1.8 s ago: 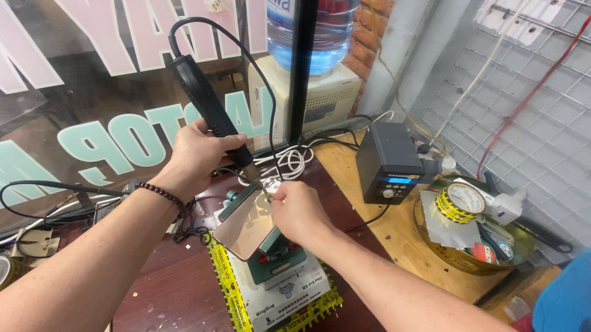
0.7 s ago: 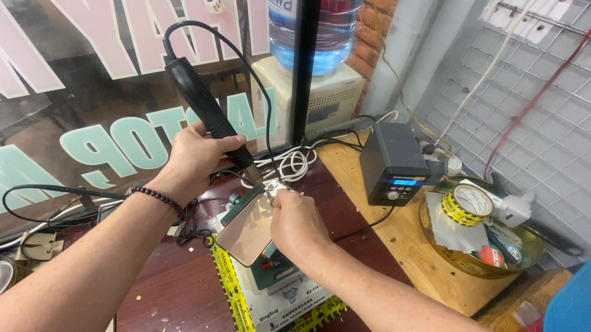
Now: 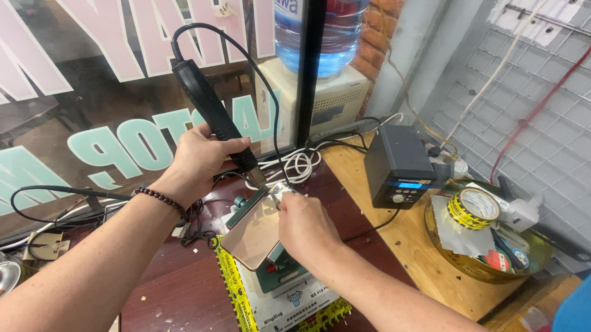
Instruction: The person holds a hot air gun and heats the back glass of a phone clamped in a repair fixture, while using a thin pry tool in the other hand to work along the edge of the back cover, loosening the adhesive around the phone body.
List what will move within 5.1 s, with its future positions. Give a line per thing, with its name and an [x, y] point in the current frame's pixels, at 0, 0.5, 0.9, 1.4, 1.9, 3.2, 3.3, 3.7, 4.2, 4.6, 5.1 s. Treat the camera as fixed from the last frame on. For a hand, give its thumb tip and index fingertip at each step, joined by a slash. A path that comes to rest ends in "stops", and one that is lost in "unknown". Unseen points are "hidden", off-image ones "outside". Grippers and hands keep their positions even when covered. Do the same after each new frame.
black hot air gun: [214, 115] [210, 118] [212, 117] [216, 114] [216, 116] [202, 123] [203, 123] [204, 121] [206, 125] [206, 120] [201, 145]
thin metal pry tool: [276, 201] [279, 205] [278, 207] [276, 203] [280, 201] [280, 202] [278, 203] [276, 204] [279, 205] [277, 203] [310, 198]
left hand: [246, 140]/[240, 134] [243, 143]/[238, 137] [245, 143]/[239, 136] [247, 139]/[242, 132] [247, 141]/[243, 134] [233, 144]/[230, 139] [233, 145]/[229, 139] [237, 144]/[232, 138] [239, 148]/[234, 144] [242, 145]/[234, 138] [225, 168]/[224, 163]
right hand: [280, 210]/[281, 209] [289, 214]/[287, 205] [285, 216]/[283, 212] [283, 209]/[283, 205] [288, 209]/[285, 208] [290, 209]/[285, 206] [287, 211]/[285, 208] [286, 211]/[284, 207] [288, 212]/[287, 210] [286, 211]/[284, 214] [318, 210]/[319, 208]

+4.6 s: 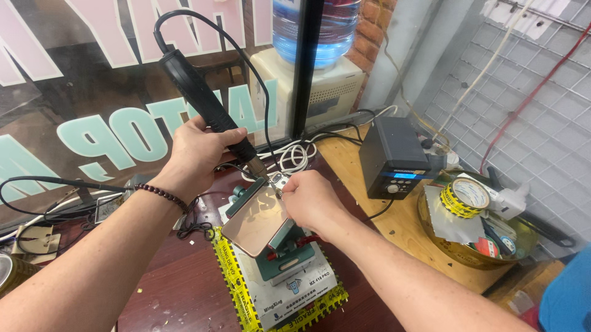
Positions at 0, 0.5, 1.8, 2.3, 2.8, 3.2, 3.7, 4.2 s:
black hot air gun: [207, 105] [202, 130] [180, 184] [206, 170] [203, 165] [200, 171] [201, 173] [220, 184]
thin metal pry tool: [278, 191] [310, 185] [279, 168] [314, 214] [323, 216] [334, 240] [334, 240] [324, 244]
gold phone: [258, 217] [258, 217] [269, 209] [277, 214] stops
left hand: [243, 131]/[234, 125] [227, 154]/[225, 149] [205, 198]/[200, 197] [232, 187]/[228, 184] [227, 184]/[225, 177] [226, 191]/[225, 185] [231, 189]/[226, 189] [257, 198]/[249, 194]
right hand: [287, 198]/[284, 202] [319, 198]/[319, 196] [291, 177]/[304, 183] [312, 220]/[321, 231] [311, 234]/[321, 235] [321, 250]/[329, 254] [327, 251]/[335, 246] [331, 258]/[324, 239]

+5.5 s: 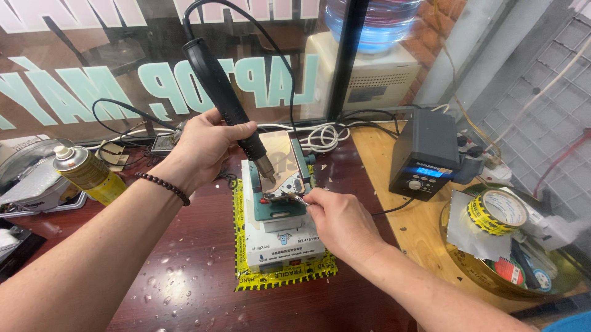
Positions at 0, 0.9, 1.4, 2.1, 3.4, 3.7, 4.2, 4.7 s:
black hot air gun: [227, 103] [220, 110] [220, 110] [210, 108] [213, 110] [213, 105] [223, 104] [228, 103]
thin metal pry tool: [302, 201] [292, 203] [289, 203] [287, 205] [286, 197] [300, 196] [301, 199] [299, 194]
left hand: [251, 125]/[249, 120] [245, 127]/[241, 124] [245, 128]/[241, 127] [235, 129]/[230, 127] [237, 129]/[233, 126] [237, 124]/[233, 122] [248, 123]/[244, 119] [253, 121]/[248, 119]
right hand: [309, 208]/[306, 202] [303, 211]/[307, 210] [301, 211]/[302, 214] [299, 212]/[304, 216] [297, 203]/[299, 207] [307, 206]/[307, 205] [307, 210]/[308, 206] [310, 206]/[307, 201]

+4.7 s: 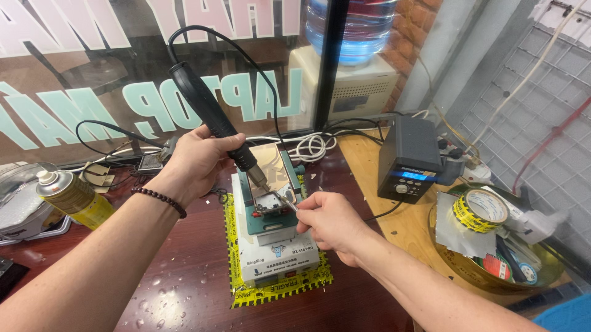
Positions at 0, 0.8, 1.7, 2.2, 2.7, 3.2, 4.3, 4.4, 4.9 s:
black hot air gun: [215, 120] [212, 117] [218, 117] [197, 119] [198, 120] [199, 120] [223, 106] [228, 104] [234, 97]
thin metal pry tool: [290, 205] [292, 206] [291, 203] [271, 210] [267, 211] [264, 212] [297, 196] [298, 194] [325, 188]
left hand: [241, 136]/[236, 134] [238, 134]/[234, 132] [243, 134]/[238, 133] [222, 135]/[219, 133] [223, 137]/[219, 134] [225, 138]/[221, 138] [244, 123]/[242, 121] [251, 121]/[249, 120] [255, 114]/[251, 112]
right hand: [301, 216]/[298, 212] [301, 213]/[302, 213] [301, 212]/[301, 212] [279, 217]/[283, 220] [273, 224]/[276, 227] [266, 221]/[272, 228] [307, 201]/[309, 217] [305, 198]/[309, 215] [317, 194]/[330, 205]

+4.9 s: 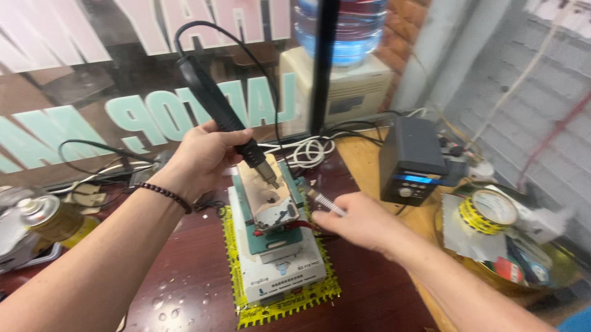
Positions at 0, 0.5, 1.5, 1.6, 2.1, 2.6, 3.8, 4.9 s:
black hot air gun: [224, 114] [209, 115] [202, 126] [202, 126] [212, 128] [227, 126] [240, 112] [242, 114]
thin metal pry tool: [328, 204] [299, 168] [292, 165] [293, 166] [305, 206] [301, 209] [300, 204] [299, 211]
left hand: [248, 131]/[244, 128] [231, 131]/[229, 129] [227, 142]/[225, 144] [227, 143]/[223, 143] [235, 142]/[232, 142] [251, 143]/[246, 141] [264, 137]/[258, 133] [265, 138]/[262, 133]
right hand: [320, 212]/[334, 222] [297, 174]/[294, 185] [295, 172]/[294, 186] [295, 171]/[297, 187] [315, 215]/[308, 205] [313, 216]/[306, 217] [309, 209]/[306, 211] [306, 215]/[305, 216]

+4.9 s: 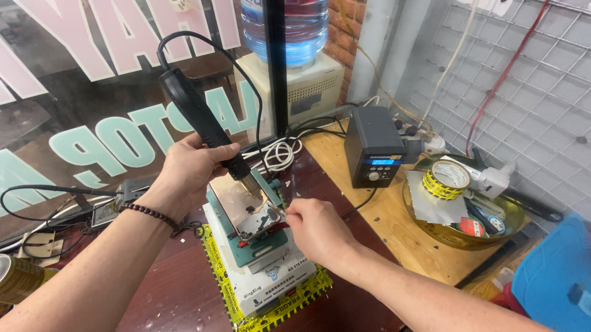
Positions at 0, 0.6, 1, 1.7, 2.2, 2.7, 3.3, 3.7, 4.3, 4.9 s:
black hot air gun: [208, 127] [208, 128] [198, 124] [174, 131] [179, 134] [160, 142] [140, 166] [142, 168] [192, 126] [201, 126]
thin metal pry tool: [282, 212] [283, 210] [278, 211] [266, 214] [276, 210] [280, 214] [262, 218] [249, 226] [277, 210] [278, 208]
left hand: [235, 147]/[231, 143] [238, 147]/[231, 144] [226, 145]/[221, 140] [204, 150]/[201, 146] [208, 153]/[205, 150] [190, 159]/[188, 159] [165, 186]/[167, 177] [165, 191]/[166, 181] [223, 147]/[219, 143] [230, 145]/[226, 143]
right hand: [290, 214]/[288, 216] [291, 213]/[289, 221] [289, 216]/[292, 225] [276, 216]/[285, 223] [283, 216]/[291, 224] [288, 217]/[298, 224] [269, 222]/[280, 228] [260, 229]/[269, 232] [289, 214]/[289, 217] [287, 211]/[287, 214]

